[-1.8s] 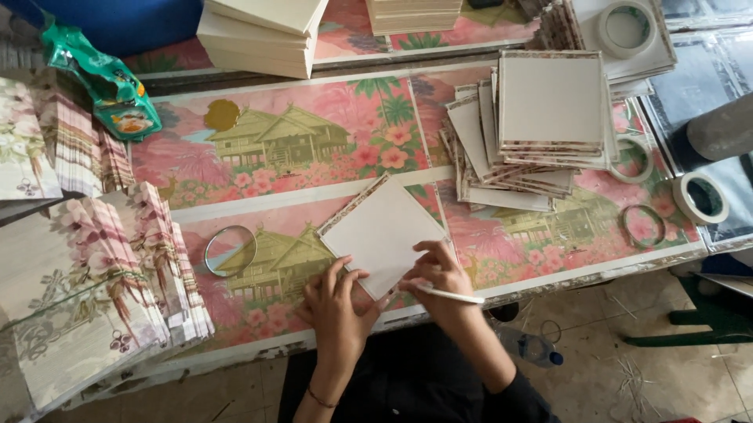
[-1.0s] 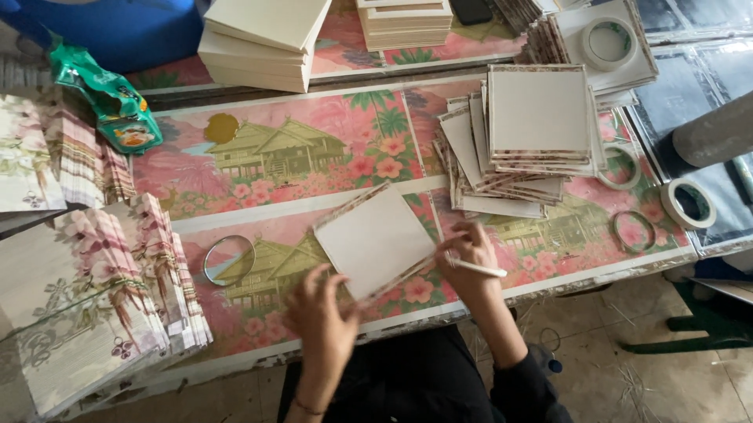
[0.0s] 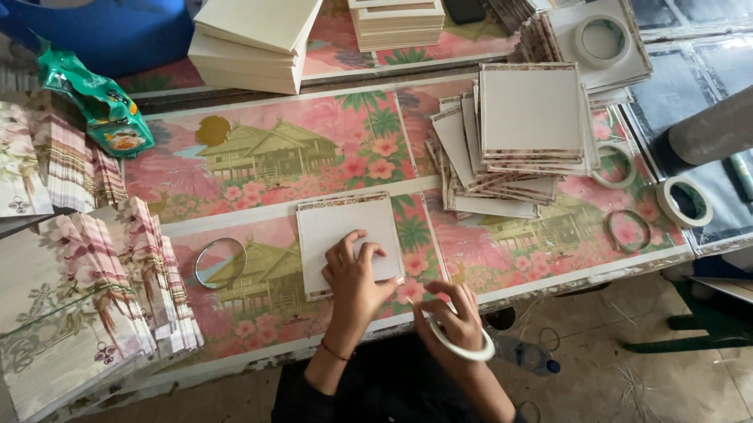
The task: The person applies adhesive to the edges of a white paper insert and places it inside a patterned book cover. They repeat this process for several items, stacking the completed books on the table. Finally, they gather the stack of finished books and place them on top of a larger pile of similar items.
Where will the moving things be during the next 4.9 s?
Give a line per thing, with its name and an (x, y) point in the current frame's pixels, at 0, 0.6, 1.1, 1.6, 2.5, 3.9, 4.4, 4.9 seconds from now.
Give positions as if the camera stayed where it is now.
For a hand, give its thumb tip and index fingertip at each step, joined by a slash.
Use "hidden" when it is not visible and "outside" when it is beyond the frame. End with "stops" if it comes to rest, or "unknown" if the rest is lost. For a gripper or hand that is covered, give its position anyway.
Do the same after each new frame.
thin white tape roll: (458, 334) (565, 297) (610, 179) (486, 269) (488, 269) (409, 332) (408, 334) (483, 290)
white folded card with floral edges: (349, 244) (451, 264) (533, 109) stops
white folded card with floral edges: hidden hidden hidden hidden outside (364, 264) stops
white folded card with floral edges: hidden hidden hidden hidden outside (373, 229) stops
left hand: (398, 280)/(380, 258) (434, 364)/(411, 301) (223, 343)/(208, 326) outside outside (349, 321)/(340, 320) (354, 336)/(345, 324) (354, 338)/(346, 325)
right hand: (419, 305)/(423, 306) (525, 293)/(522, 268) (568, 139)/(593, 125) (453, 255)/(457, 233) (455, 254)/(460, 231) (362, 333)/(365, 331) (360, 333)/(365, 333) (435, 281)/(442, 281)

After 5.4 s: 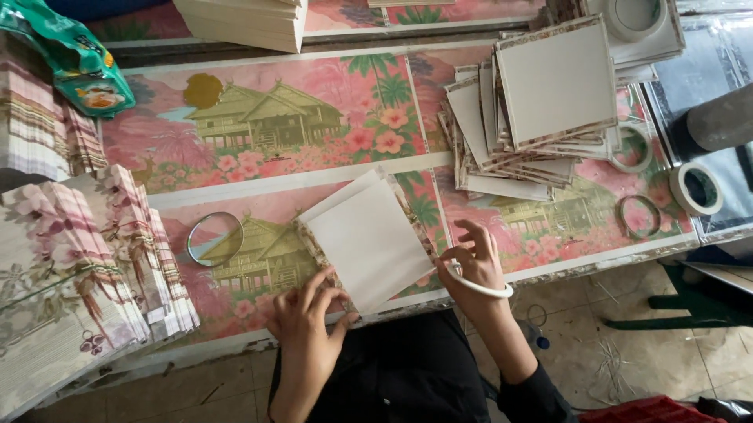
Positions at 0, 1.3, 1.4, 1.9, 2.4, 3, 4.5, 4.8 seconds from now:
thin white tape roll: (478, 281) (531, 311) (540, 320) (557, 296) (539, 296) (509, 320) (535, 279) (546, 278)
white folded card with floral edges: (368, 244) (438, 252) (438, 254) (437, 249) (437, 249) (422, 231) (391, 297) (395, 298)
left hand: (352, 317)/(345, 301) (410, 299)/(412, 279) (413, 297)/(404, 272) (417, 312)/(399, 266) (417, 311)/(401, 265) (456, 304)/(439, 258) (287, 303)/(298, 266) (302, 330)/(290, 287)
right hand: (437, 261)/(444, 262) (470, 290)/(478, 289) (481, 300)/(485, 300) (506, 278)/(512, 278) (498, 279)/(503, 276) (457, 310)/(465, 294) (486, 259)/(503, 243) (502, 257)/(515, 238)

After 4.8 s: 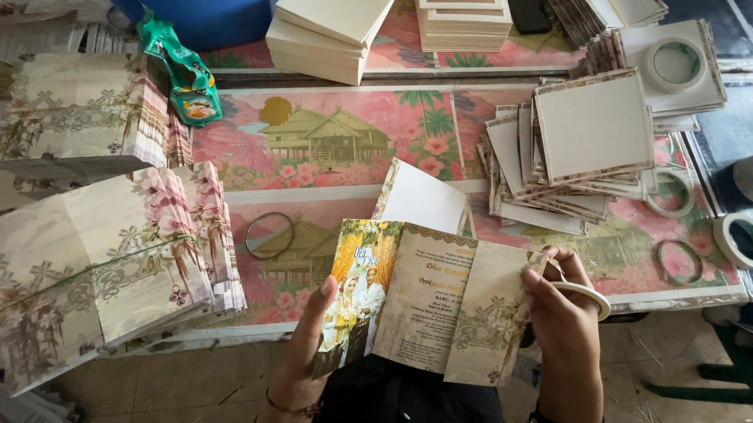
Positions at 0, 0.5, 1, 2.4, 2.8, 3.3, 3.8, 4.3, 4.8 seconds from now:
thin white tape roll: (574, 297) (601, 337) (445, 336) (448, 366) (447, 368) (461, 337) (458, 332) (534, 320) (516, 324)
white folded card with floral edges: (426, 302) (482, 259) (432, 253) (433, 255) (433, 255) (432, 251) (432, 253) stops
left hand: (338, 323)/(331, 283) (399, 277)/(398, 244) (392, 273)/(377, 241) (395, 297)/(393, 281) (396, 305)/(394, 283) (389, 303)/(394, 285) (396, 304)/(392, 285) (394, 306)/(390, 286) (389, 300)/(389, 278)
right hand: (531, 274)/(545, 258) (549, 286)/(585, 282) (391, 317)/(399, 302) (408, 333)/(415, 304) (411, 329)/(408, 320) (411, 305)/(418, 305) (413, 301)/(418, 300) (489, 292)/(496, 293) (483, 298)/(487, 297)

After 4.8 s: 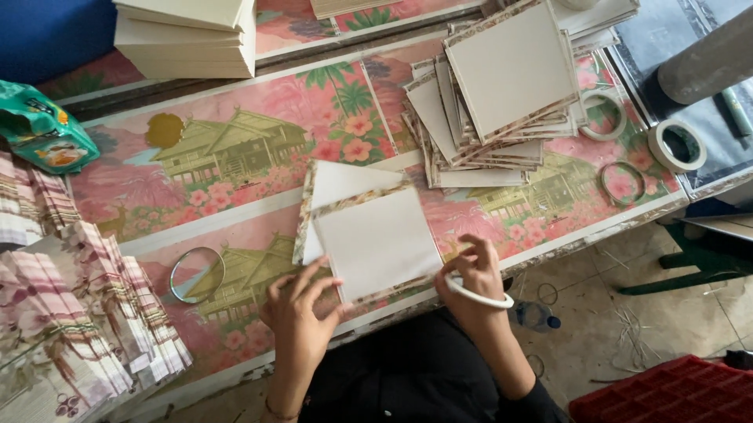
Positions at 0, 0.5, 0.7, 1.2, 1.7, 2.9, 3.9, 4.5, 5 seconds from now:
thin white tape roll: (479, 291) (400, 336) (403, 344) (419, 342) (413, 315) (433, 319) (421, 319) (492, 271) (464, 294)
white folded card with floral edges: (376, 247) (355, 242) (351, 246) (347, 250) (347, 248) (365, 251) (364, 248) (368, 244) (354, 246)
left hand: (347, 303)/(340, 282) (347, 295)/(340, 291) (342, 302)/(336, 298) (351, 314)/(335, 297) (356, 316)/(340, 298) (323, 281)/(296, 265) (359, 315)/(352, 308) (362, 315)/(353, 316) (327, 305)/(310, 298)
right hand: (442, 274)/(446, 272) (355, 325)/(361, 314) (353, 332)/(347, 306) (370, 316)/(368, 311) (366, 301)/(371, 298) (399, 312)/(397, 308) (373, 302)/(378, 299) (441, 258)/(447, 256) (419, 273)/(425, 270)

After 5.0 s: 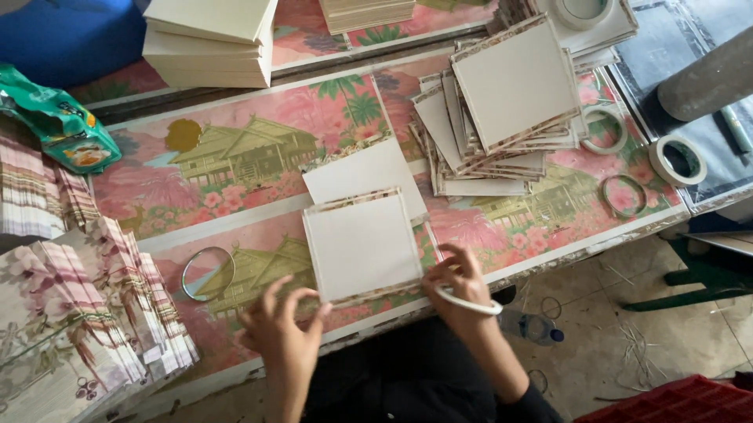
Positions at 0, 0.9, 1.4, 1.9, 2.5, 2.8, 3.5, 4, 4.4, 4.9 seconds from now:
thin white tape roll: (467, 301) (476, 340) (506, 335) (600, 201) (435, 319) (424, 317) (472, 284) (483, 262) (476, 265) (402, 332)
white folded card with floral edges: (362, 248) (359, 248) (404, 304) (543, 99) (503, 201) stops
white folded card with floral edges: (359, 183) (359, 183) (359, 183) (364, 196) (366, 253) (367, 250) (368, 250) (370, 250) (368, 252) (376, 251)
left hand: (333, 308)/(316, 301) (414, 289)/(391, 255) (439, 382)/(421, 311) (358, 249)/(346, 217) (354, 310)/(348, 299) (359, 324)/(352, 306) (370, 320)/(354, 308) (369, 322)/(355, 309) (368, 323)/(356, 310) (351, 301)/(344, 291)
right hand: (423, 279)/(429, 275) (430, 307)/(434, 306) (459, 316)/(466, 292) (558, 155)/(621, 134) (384, 312)/(383, 308) (381, 324)/(379, 321) (420, 279)/(422, 274) (437, 256)/(442, 253) (441, 253)/(445, 256) (363, 319)/(366, 317)

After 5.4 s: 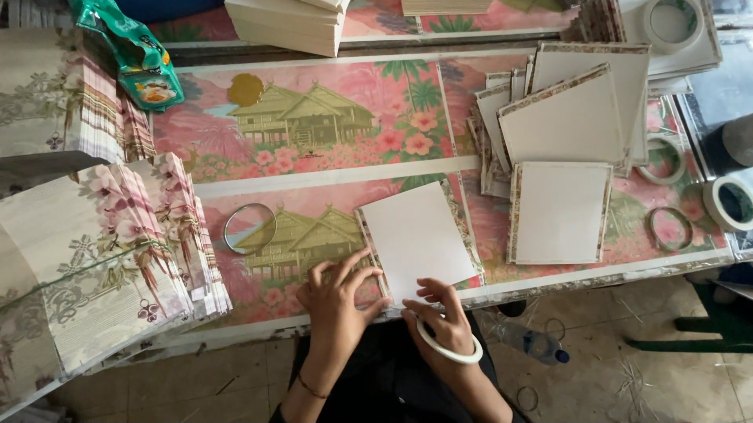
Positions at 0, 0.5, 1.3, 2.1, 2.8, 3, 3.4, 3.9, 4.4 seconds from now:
thin white tape roll: (448, 338) (449, 319) (523, 292) (443, 319) (457, 305) (456, 302) (530, 276) (510, 285) (433, 315)
left hand: (387, 300)/(380, 276) (388, 302)/(382, 281) (388, 304)/(380, 283) (400, 286)/(397, 272) (392, 292)/(389, 270) (403, 291)/(388, 272) (399, 294)/(388, 280) (384, 278)/(372, 265) (390, 278)/(385, 272)
right hand: (407, 311)/(403, 303) (406, 298)/(412, 297) (479, 267)/(485, 267) (407, 294)/(410, 291) (415, 284)/(418, 281) (412, 282)/(417, 281) (484, 257)/(490, 254) (475, 270)/(474, 271) (395, 295)/(397, 287)

